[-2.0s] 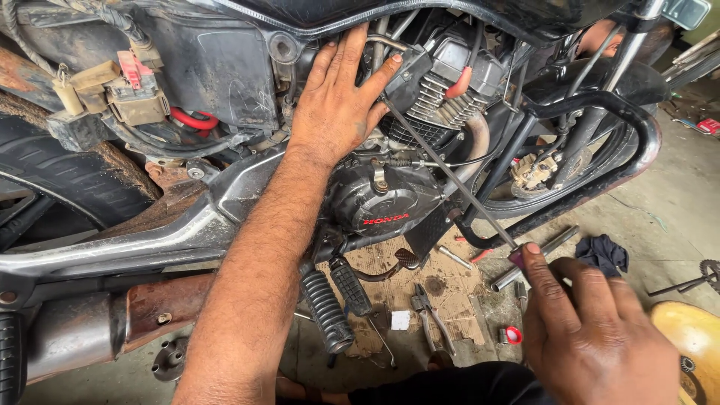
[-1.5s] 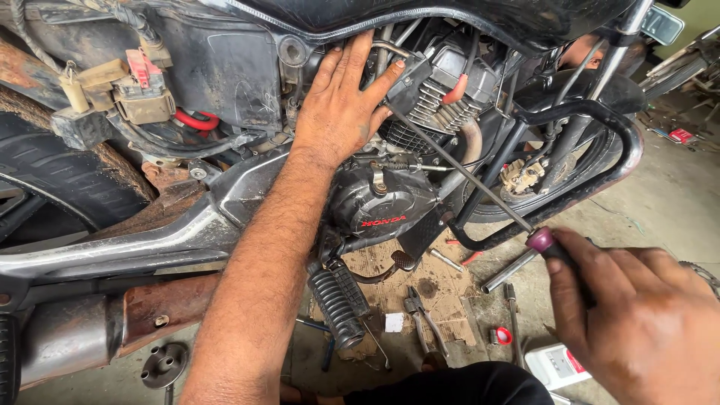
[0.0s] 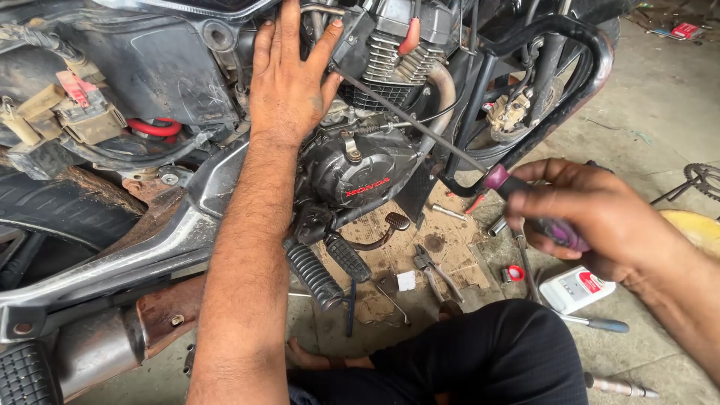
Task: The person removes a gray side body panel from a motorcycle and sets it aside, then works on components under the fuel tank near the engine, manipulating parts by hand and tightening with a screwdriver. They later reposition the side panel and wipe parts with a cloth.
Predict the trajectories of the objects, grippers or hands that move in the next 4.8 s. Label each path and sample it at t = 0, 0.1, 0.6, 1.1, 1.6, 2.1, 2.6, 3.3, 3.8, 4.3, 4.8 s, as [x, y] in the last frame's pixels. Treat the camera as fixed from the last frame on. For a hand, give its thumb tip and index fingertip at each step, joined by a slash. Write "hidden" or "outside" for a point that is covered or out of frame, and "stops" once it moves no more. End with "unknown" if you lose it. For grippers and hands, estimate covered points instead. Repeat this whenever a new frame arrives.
long screwdriver with purple and black handle: [475, 164] [475, 164] [476, 166] [476, 173] [481, 162] [468, 178] [470, 177] [464, 182] [483, 181] [485, 174] [480, 171]
left hand: [338, 76]/[335, 26] [337, 77]/[334, 27] [335, 81]/[333, 31] [336, 85]/[336, 34] [346, 92]/[343, 41] [341, 95]/[342, 44] [344, 96]/[345, 47] [344, 97]/[345, 45] [345, 98]/[348, 47] [343, 99]/[342, 49] [344, 103]/[343, 54]
right hand: [515, 211]/[523, 180] [521, 214]/[534, 178] [517, 224]/[525, 178] [525, 216]/[520, 178] [531, 211]/[537, 176] [515, 238]/[515, 195] [523, 217]/[525, 187] [514, 228]/[514, 202] [516, 208]/[518, 178] [534, 225]/[535, 193] [521, 221]/[526, 198]

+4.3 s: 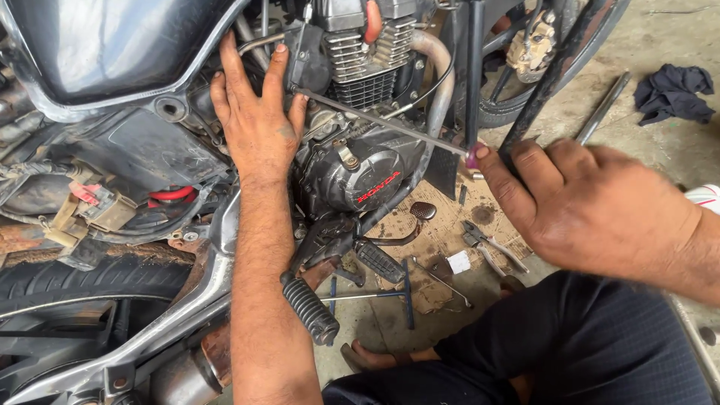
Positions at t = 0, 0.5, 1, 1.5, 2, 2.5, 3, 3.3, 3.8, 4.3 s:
long screwdriver with purple and black handle: [452, 150] [456, 142] [448, 155] [454, 160] [455, 158] [448, 150] [446, 163] [452, 165] [445, 160] [436, 166]
right hand: [520, 195]/[514, 158] [511, 189]/[516, 159] [506, 196]/[508, 152] [509, 190]/[503, 171] [505, 191]/[497, 151] [499, 200]/[498, 154] [496, 201]/[499, 162] [502, 216]/[492, 170] [487, 199]/[479, 162] [472, 174]/[454, 180]

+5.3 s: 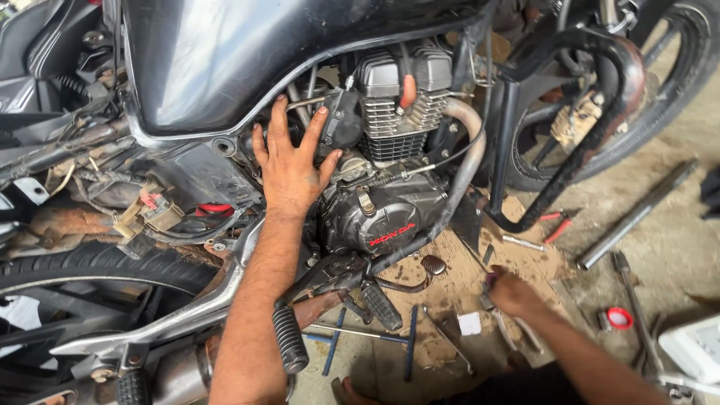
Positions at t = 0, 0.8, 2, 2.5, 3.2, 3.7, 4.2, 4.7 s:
long screwdriver with purple and black handle: [484, 268] hidden hidden [473, 328] stops
kick-start lever with ribbed rubber grip: [287, 326] [287, 326] hidden [344, 198] [340, 183] stops
gray side panel with chrome trim: hidden outside outside outside outside [193, 258] [185, 244] [188, 232]
left hand: [338, 154]/[321, 109] [280, 329]/[266, 304] unknown
right hand: [488, 291]/[491, 283] [482, 328]/[489, 327] outside [365, 136]/[357, 135] [341, 354]/[319, 307] [321, 210]/[339, 172] [303, 192]/[327, 165] [302, 199]/[332, 157]

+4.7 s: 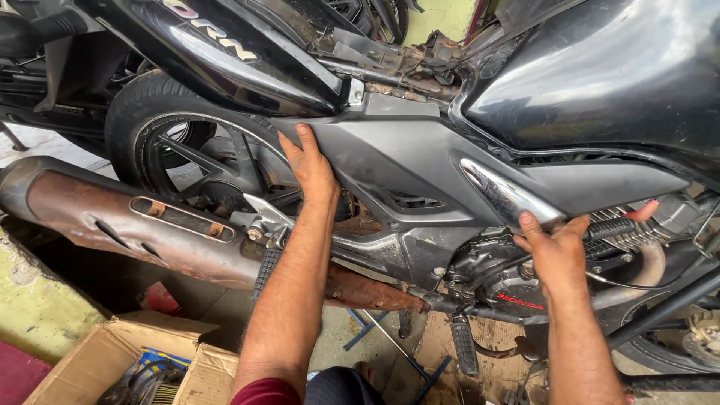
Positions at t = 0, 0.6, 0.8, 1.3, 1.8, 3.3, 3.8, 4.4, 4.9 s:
gray side panel with chrome trim: [439, 171] [435, 170] [436, 164] [437, 162] [428, 153] [426, 198] [445, 167] [442, 159] [431, 156]
left hand: [298, 126]/[282, 122] [316, 131]/[279, 133] [371, 161]/[310, 148] [394, 179]/[330, 167] [380, 203]/[367, 184] [384, 189]/[382, 183] [373, 188]/[370, 176] [385, 190]/[374, 170] [382, 191]/[368, 169]
right hand: [526, 215]/[565, 205] [524, 211]/[552, 201] [522, 210]/[551, 208] [542, 192]/[639, 196] [511, 216]/[631, 184] [500, 386]/[501, 385] [458, 370]/[465, 369] [418, 334]/[418, 327] [380, 220]/[386, 211]

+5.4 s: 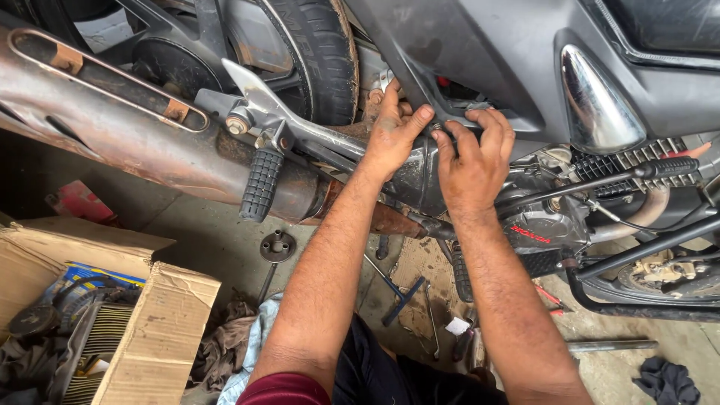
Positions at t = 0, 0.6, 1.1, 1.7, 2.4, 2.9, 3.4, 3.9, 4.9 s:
gray side panel with chrome trim: [512, 65] [520, 60] [528, 64] [536, 64] [503, 114] [471, 118] [478, 97] [503, 71] [505, 64]
blue T-handle socket wrench: [354, 236] [354, 236] [354, 236] [354, 236] [354, 236] [354, 236] [376, 239] [482, 299] [508, 253]
left hand: [431, 106]/[409, 72] [434, 105]/[408, 72] [439, 109]/[412, 72] [445, 127]/[435, 74] [443, 125]/[439, 85] [439, 119]/[434, 95] [438, 109]/[433, 78] [429, 125]/[424, 81] [426, 129]/[420, 85]
right hand: [433, 135]/[450, 127] [438, 132]/[442, 126] [441, 130]/[445, 134] [453, 135]/[455, 123] [403, 293]/[390, 281] [345, 256]/[343, 243] [377, 253]/[377, 238] [521, 392]/[520, 355] [516, 350]/[530, 300]

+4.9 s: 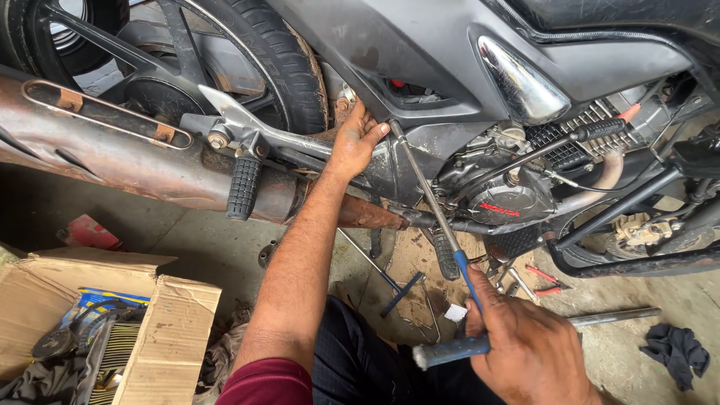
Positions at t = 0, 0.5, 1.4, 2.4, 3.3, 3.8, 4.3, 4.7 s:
blue T-handle socket wrench: [442, 223] [424, 222] [415, 234] [374, 241] [362, 246] [376, 247] [372, 245] [360, 238]
left hand: [387, 128]/[376, 89] [388, 129]/[377, 89] [422, 376]/[381, 275] [397, 336]/[414, 302] [373, 341]/[320, 292] [388, 353]/[372, 295] [376, 344]/[354, 302] [377, 370]/[320, 344]
right hand: [471, 314]/[474, 264] [431, 325]/[439, 262] [388, 359]/[363, 249] [398, 143]/[392, 156] [394, 138]/[390, 152] [394, 132]/[392, 147] [400, 130]/[395, 142] [400, 126]/[396, 140]

